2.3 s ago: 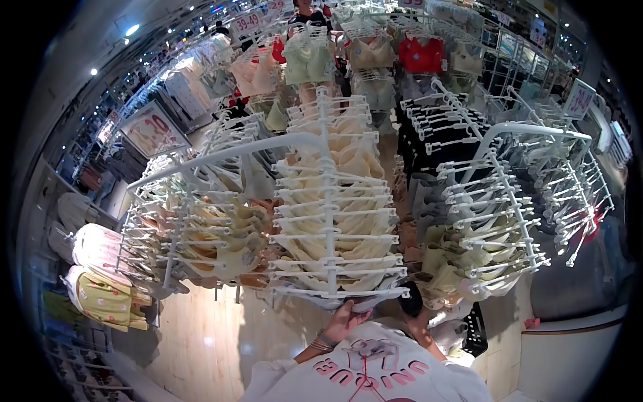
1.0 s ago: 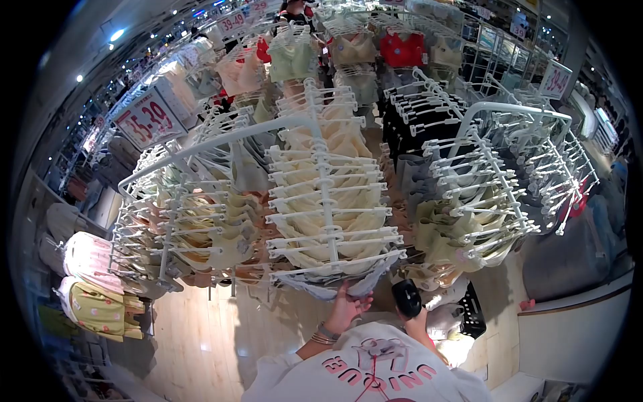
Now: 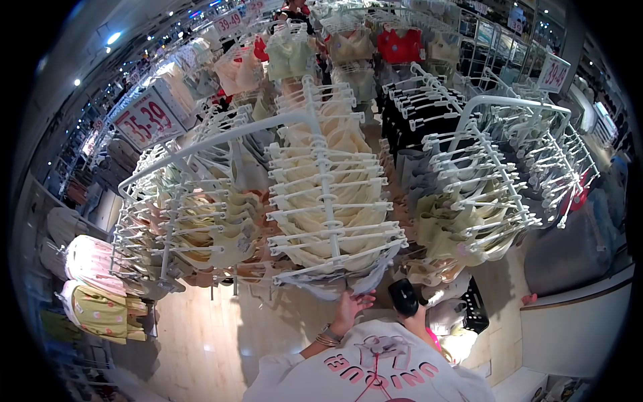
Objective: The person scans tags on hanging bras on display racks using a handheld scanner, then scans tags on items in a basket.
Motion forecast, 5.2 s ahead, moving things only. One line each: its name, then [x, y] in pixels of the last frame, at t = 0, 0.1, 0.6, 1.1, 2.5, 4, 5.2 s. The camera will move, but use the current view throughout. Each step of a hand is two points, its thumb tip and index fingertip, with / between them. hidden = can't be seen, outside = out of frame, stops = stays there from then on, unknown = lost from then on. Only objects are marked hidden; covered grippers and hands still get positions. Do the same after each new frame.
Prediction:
black handheld barcode scanner: [403, 297] [402, 297] [404, 296] [404, 295] [407, 296] [411, 295] [430, 309]
left hand: [350, 288]/[369, 287] [352, 290]/[368, 287] [356, 290]/[358, 286] [356, 291]/[357, 288] [354, 287]/[358, 284] stops
right hand: [397, 309]/[401, 302] [397, 309]/[400, 302] [398, 308]/[401, 303] [397, 306]/[401, 304] [400, 308]/[404, 303] [401, 305]/[405, 295] [420, 316]/[433, 310]

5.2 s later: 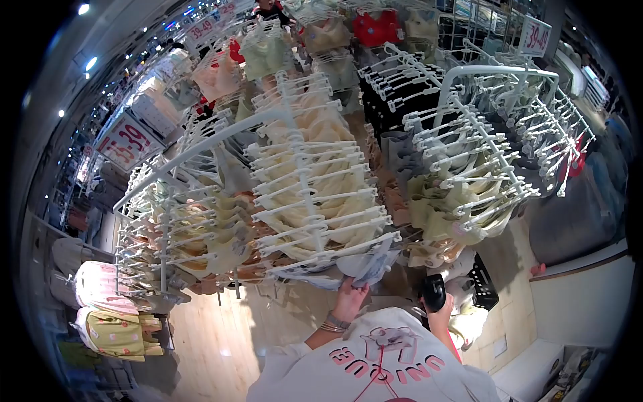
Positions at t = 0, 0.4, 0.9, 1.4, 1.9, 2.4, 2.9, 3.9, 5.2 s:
black handheld barcode scanner: [433, 292] [435, 299] [427, 306] [433, 313] [446, 329] [462, 354] [475, 341] [493, 323] [451, 353]
black shopping basket with pink handle: [466, 289] [466, 289] [466, 289] [466, 289] [466, 289] [466, 289] [481, 293] [510, 280] [475, 303]
left hand: [351, 276]/[354, 271] [351, 276]/[360, 273] [351, 277]/[368, 273] [344, 276]/[362, 271] [397, 302]/[412, 309] [443, 341]/[456, 331] [457, 331]/[469, 326] [478, 317]/[489, 311] [436, 339]/[449, 338]
right hand: [423, 301]/[436, 293] [426, 308]/[440, 302] [419, 317]/[432, 309] [424, 326]/[438, 316] [435, 337]/[449, 329] [449, 354]/[457, 351] [462, 344]/[472, 341] [483, 329]/[495, 326] [439, 353]/[453, 355]

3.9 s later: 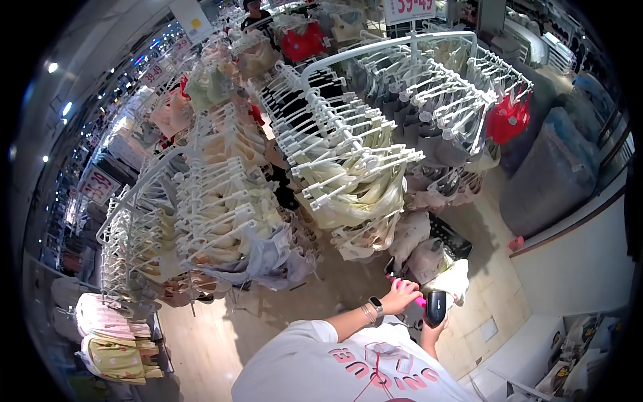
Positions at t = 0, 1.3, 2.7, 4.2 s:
black handheld barcode scanner: [435, 308] [392, 342] [405, 330] [419, 318]
black shopping basket with pink handle: [432, 258] [402, 285] [416, 278] [433, 271]
left hand: [409, 302]/[421, 294] [363, 327]/[377, 325] [377, 315]/[389, 312] [402, 312]/[408, 299]
right hand: [423, 315]/[438, 310] [378, 343]/[395, 344] [389, 331]/[411, 333] [406, 321]/[423, 319]

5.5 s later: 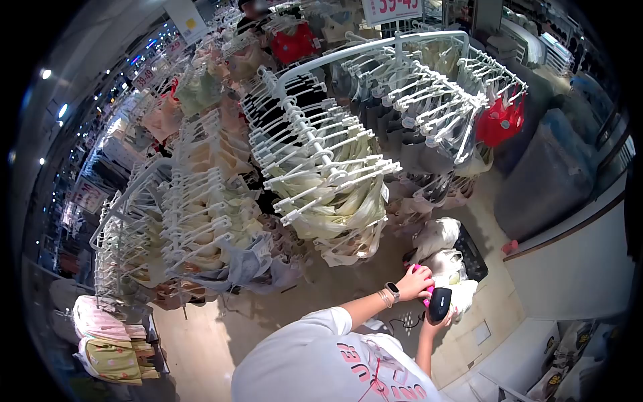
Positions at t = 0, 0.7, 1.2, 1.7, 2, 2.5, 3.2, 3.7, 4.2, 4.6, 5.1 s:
black handheld barcode scanner: [439, 305] [433, 268] [402, 245] [431, 246] [432, 246] [433, 235] [428, 245] [416, 241] [409, 243] [414, 243] [415, 244]
pale green bra on a white hanger: [340, 214] [340, 214] [340, 214] [353, 219] [356, 214] [352, 217] [349, 217] [341, 219] [348, 224] [350, 218] [352, 217]
left hand: [429, 295]/[432, 284] [382, 232]/[384, 231] [375, 230]/[380, 226] [392, 229]/[394, 227] [392, 227]/[395, 225] [388, 227]/[390, 226] [386, 227]/[386, 225] [355, 239]/[358, 230] [353, 239]/[366, 225] [355, 227]/[365, 220] [354, 229]/[362, 219]
right hand: [428, 307]/[445, 304] [421, 276]/[430, 271] [391, 256]/[396, 253] [420, 253]/[423, 251] [422, 256]/[425, 256] [428, 251]/[431, 249] [425, 261]/[429, 257] [414, 257]/[419, 253] [409, 258]/[413, 254] [413, 258]/[418, 255] [414, 260]/[418, 257]

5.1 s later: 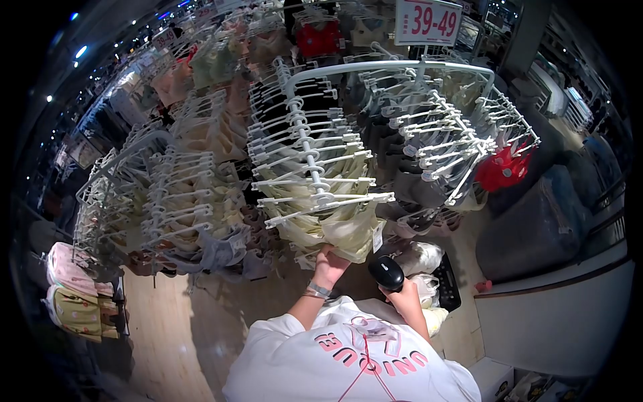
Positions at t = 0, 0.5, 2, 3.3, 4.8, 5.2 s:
black handheld barcode scanner: [386, 272] [383, 275] [315, 248] [320, 247] [319, 243] [316, 241]
left hand: [331, 243]/[341, 235] [335, 243]/[343, 237] [295, 241]/[304, 238] unknown
right hand: [381, 287]/[386, 285] [378, 289]/[382, 285] [307, 257]/[308, 247] [314, 259]/[316, 251] [316, 256]/[318, 244] [315, 253]/[315, 243]

